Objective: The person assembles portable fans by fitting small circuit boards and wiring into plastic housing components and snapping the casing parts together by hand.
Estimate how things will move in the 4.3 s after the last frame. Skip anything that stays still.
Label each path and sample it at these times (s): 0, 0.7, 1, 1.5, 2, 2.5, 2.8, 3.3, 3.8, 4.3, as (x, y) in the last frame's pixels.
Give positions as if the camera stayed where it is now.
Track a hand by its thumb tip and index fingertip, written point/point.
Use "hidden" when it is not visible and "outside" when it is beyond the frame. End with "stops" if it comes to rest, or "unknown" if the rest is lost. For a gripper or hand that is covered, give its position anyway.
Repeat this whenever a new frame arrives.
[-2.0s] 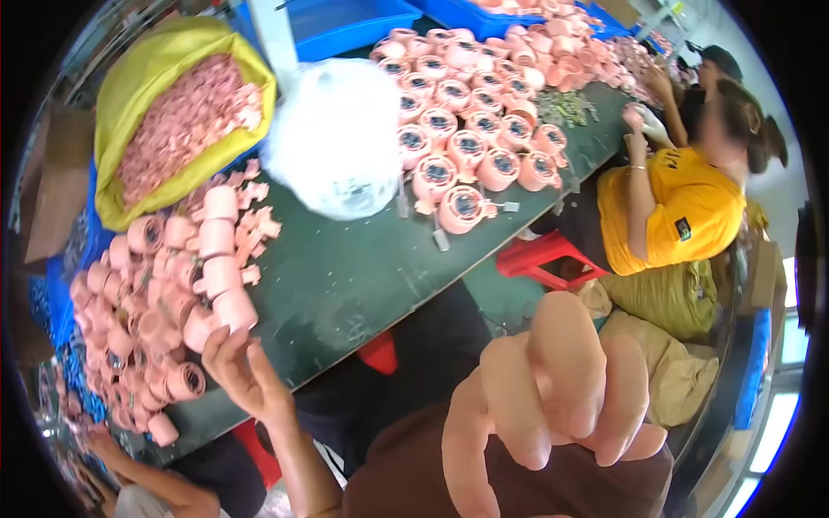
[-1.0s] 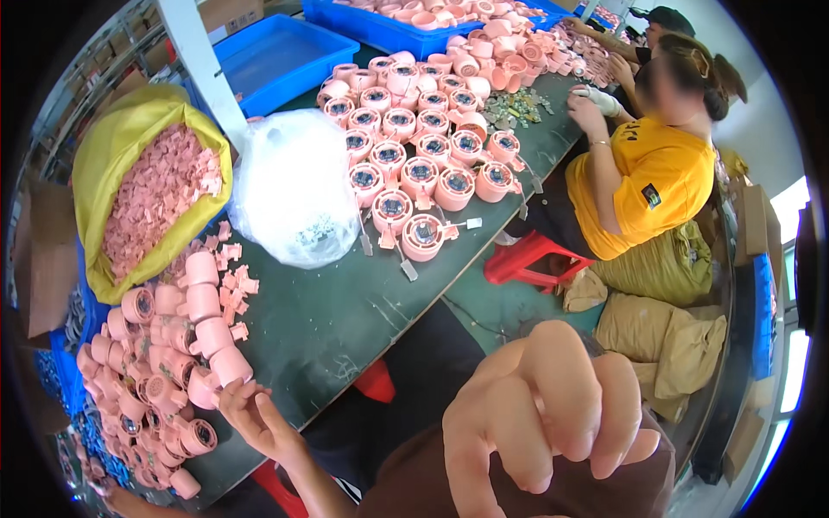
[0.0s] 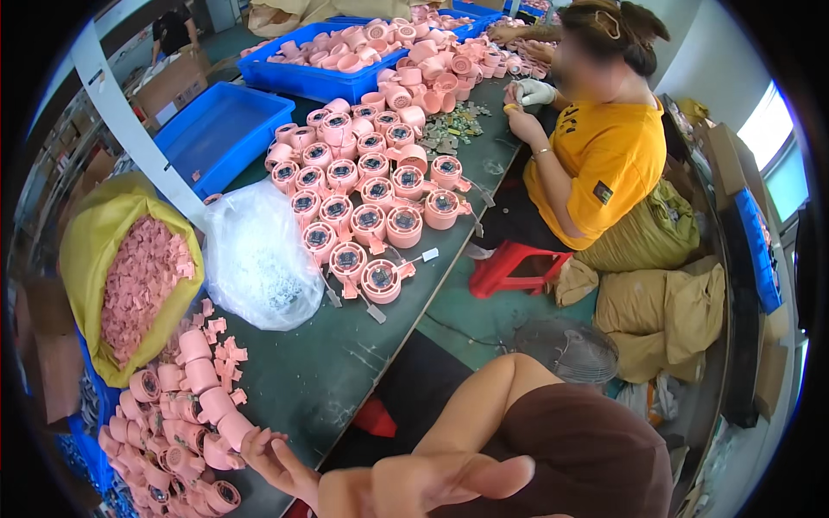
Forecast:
pink fan housing with wired board: (381, 280) (378, 280) (373, 325) (322, 427) (311, 435) (313, 431) (308, 437) (312, 448) (314, 445) (318, 440)
small pink plastic cover: hidden hidden hidden hidden hidden hidden hidden (250, 340) (267, 357) (305, 407)
left hand: (273, 441)/(267, 430) (295, 437)/(289, 426) (331, 420)/(319, 400) (342, 422)/(305, 412) (323, 425)/(307, 419) (316, 422)/(306, 417) (306, 426)/(300, 423) (295, 434)/(292, 429) (296, 431)/(297, 426) (297, 423)/(305, 416)
right hand: (532, 474)/outside (375, 308)/(376, 256) (374, 353)/(361, 304) (345, 411)/(301, 398) (315, 417)/(308, 417) (316, 411)/(310, 410) (308, 418)/(302, 418) (251, 343)/(243, 334) (269, 364)/(273, 358) (317, 403)/(293, 405)

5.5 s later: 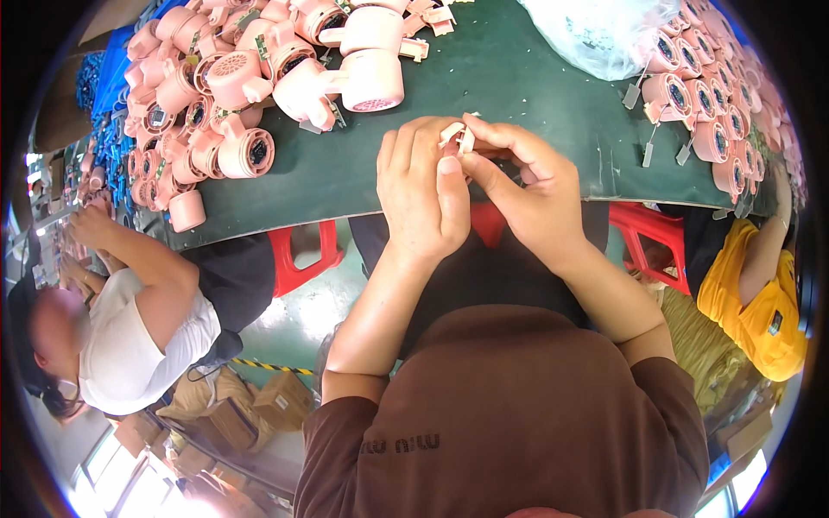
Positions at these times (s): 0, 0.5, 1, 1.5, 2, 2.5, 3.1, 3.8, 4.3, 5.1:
pink fan housing with wired board: (449, 153) (467, 159) (466, 165) (466, 168) (471, 166) (473, 162) (457, 179) (140, 56) hidden hidden
pink fan housing with grille: (372, 82) (372, 82) (372, 82) (372, 82) (372, 82) (372, 82) (372, 82) (372, 82) (374, 38) (349, 34)
pink fan housing with grille: (373, 32) (373, 32) (373, 32) (373, 32) (373, 32) (373, 32) (373, 32) (373, 32) (388, 0) outside
small pink plastic cover: (466, 137) (471, 144) (485, 148) (482, 149) (482, 150) (485, 147) (469, 164) hidden hidden hidden
left hand: (456, 152)/(459, 128) (479, 160)/(473, 137) (486, 159)/(470, 138) (482, 159)/(472, 142) (484, 161)/(476, 139) (487, 154)/(479, 136) (470, 177)/(451, 154) (168, 26)/(119, 50) (427, 81)/(434, 36) (399, 57)/(395, 41)
right hand: (466, 165)/(462, 123) (478, 170)/(479, 141) (573, 29)/(579, 26) (512, 138)/(501, 130) (503, 143)/(490, 138) (501, 141)/(489, 134) (506, 145)/(494, 155) (536, 86)/(532, 96) outside outside

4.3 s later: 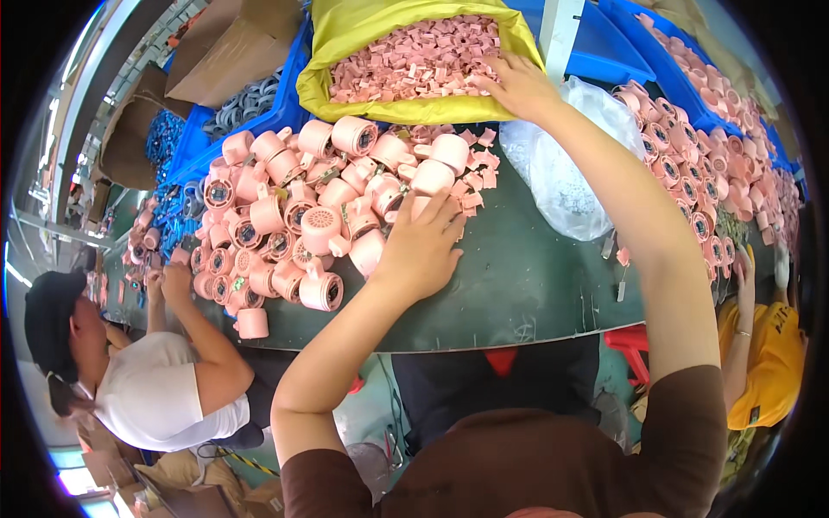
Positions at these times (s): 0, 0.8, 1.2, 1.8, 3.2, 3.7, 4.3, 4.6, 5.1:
pink fan housing with grille: (421, 211) (404, 206) (411, 225) (350, 292) (332, 300) (332, 300) (331, 301) (333, 299) (331, 290)
pink fan housing with grille: (433, 179) (424, 175) (422, 186) (374, 272) (339, 265) stops
pink fan housing with grille: (448, 153) (447, 150) (441, 160) (386, 244) (374, 254) stops
pink fan housing with grille: (354, 135) (354, 135) (354, 135) (354, 135) (354, 135) (376, 132) (373, 136) (392, 138) (352, 148)
bunch of small pink plastic covers: (477, 168) (477, 168) (477, 168) (477, 168) (461, 179) (465, 190) (470, 205) stops
left hand: (458, 251)/(465, 216) (440, 232)/(437, 218) (430, 256)/(391, 213) (384, 296)/(292, 270) (297, 308)/(231, 304) (363, 331)/(273, 297) (369, 307)/(289, 280) (371, 306)/(291, 281) (377, 276)/(294, 255)
right hand: (474, 83)/(482, 52) (459, 173)/(463, 151) (427, 178)/(442, 139) (362, 267)/(360, 208) (391, 149)/(390, 132) (414, 162)/(415, 129) (398, 162)/(409, 146) (437, 178)/(437, 164) (368, 158)/(372, 132)

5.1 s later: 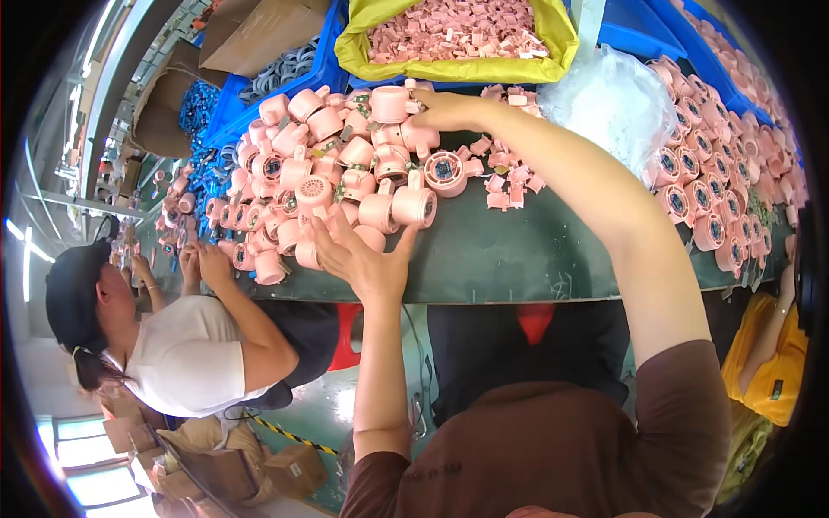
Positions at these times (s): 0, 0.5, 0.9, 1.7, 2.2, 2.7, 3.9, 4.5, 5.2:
pink fan housing with wired board: hidden hidden hidden hidden (633, 219) (635, 219) (495, 278) (492, 281) (499, 289)
bunch of small pink plastic covers: (510, 162) (509, 156) (524, 178) (546, 216) (546, 198) (540, 195) stops
left hand: (414, 229)/(332, 203) (429, 243)/(357, 209) (456, 245)/(382, 202) (534, 237)/(497, 200) (491, 206)/(470, 163) (499, 251)/(488, 212) (497, 290)/(485, 253) (503, 277)/(491, 256) (505, 275)/(501, 268)
right hand: (407, 116)/(410, 93) (473, 162)/(469, 154) (472, 112)/(481, 95) (488, 147)/(474, 131) (580, 167)/(571, 157) (640, 232)/(632, 198) (512, 302)/(509, 250) (520, 263)/(513, 263) (518, 275)/(517, 268)

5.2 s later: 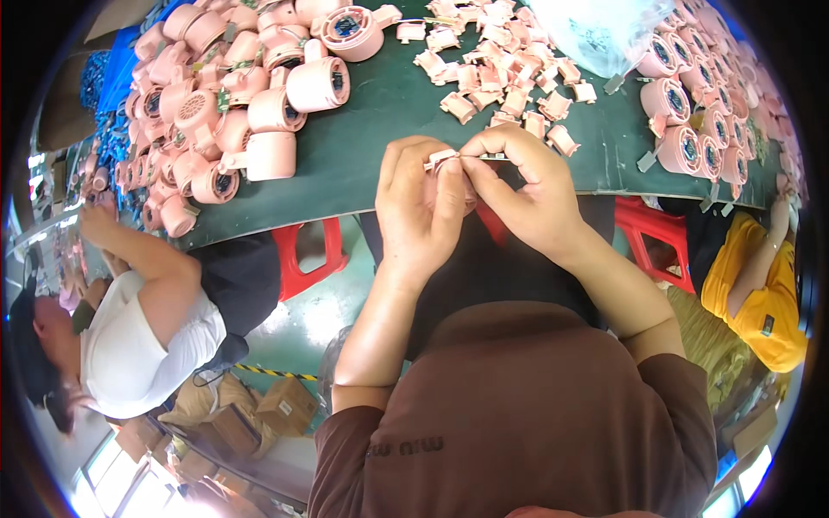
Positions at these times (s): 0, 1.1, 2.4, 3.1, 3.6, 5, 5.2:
pink fan housing with wired board: (447, 185) (439, 169) (410, 169) (425, 186) (425, 184) (169, 106) hidden
small pink plastic cover: hidden (455, 152) (421, 153) (438, 169) (433, 172) hidden hidden
left hand: (453, 165)/(446, 155) (440, 156)/(438, 132) (421, 166)/(411, 142) (440, 175)/(434, 156) (442, 179)/(421, 158) (233, 83)/(184, 81) (290, 131)/(267, 121)
right hand: (472, 164)/(469, 154) (462, 170)/(452, 136) (591, 33)/(588, 27) (472, 157)/(461, 148) (442, 166)/(434, 161) (668, 153)/(684, 112) (678, 177)/(688, 127)

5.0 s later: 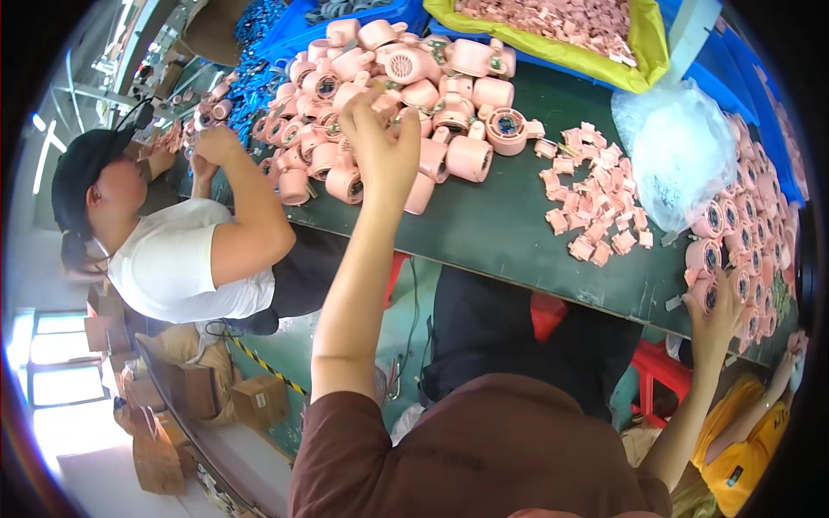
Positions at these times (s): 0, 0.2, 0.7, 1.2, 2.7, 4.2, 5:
pink fan housing with wired board: (703, 295) (703, 309) (639, 288) (542, 267) (524, 266) (511, 251) (495, 262)
small pink plastic cover: hidden hidden hidden hidden (552, 211) (523, 244) (490, 253)
left hand: (411, 115)/(375, 87) (437, 178)/(427, 161) (516, 258)/(517, 225) (542, 286)/(549, 243) (529, 252)/(528, 241) (516, 252)/(520, 230) (499, 260)/(493, 236)
right hand: (697, 303)/(719, 269) (697, 323)/(718, 282) (616, 312)/(659, 267) (570, 264)/(561, 231) (555, 224)/(559, 210) (523, 263)/(526, 232) (602, 241)/(604, 230)

